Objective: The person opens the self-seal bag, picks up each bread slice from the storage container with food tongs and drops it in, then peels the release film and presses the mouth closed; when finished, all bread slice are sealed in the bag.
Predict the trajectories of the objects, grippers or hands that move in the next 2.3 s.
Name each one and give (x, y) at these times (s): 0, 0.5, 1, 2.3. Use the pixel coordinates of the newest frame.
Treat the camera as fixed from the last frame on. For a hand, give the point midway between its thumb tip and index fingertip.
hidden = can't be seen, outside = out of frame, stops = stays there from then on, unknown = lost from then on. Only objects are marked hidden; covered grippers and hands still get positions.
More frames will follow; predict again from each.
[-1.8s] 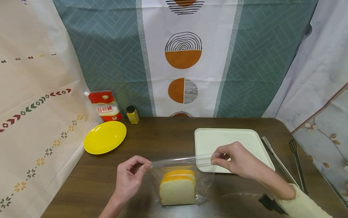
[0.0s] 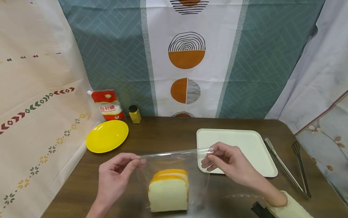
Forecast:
clear self-seal bag with bread slices: (171, 183) (168, 172) (165, 158) (170, 149)
left hand: (138, 161) (136, 157) (140, 135) (153, 127)
right hand: (206, 160) (200, 157) (191, 138) (189, 128)

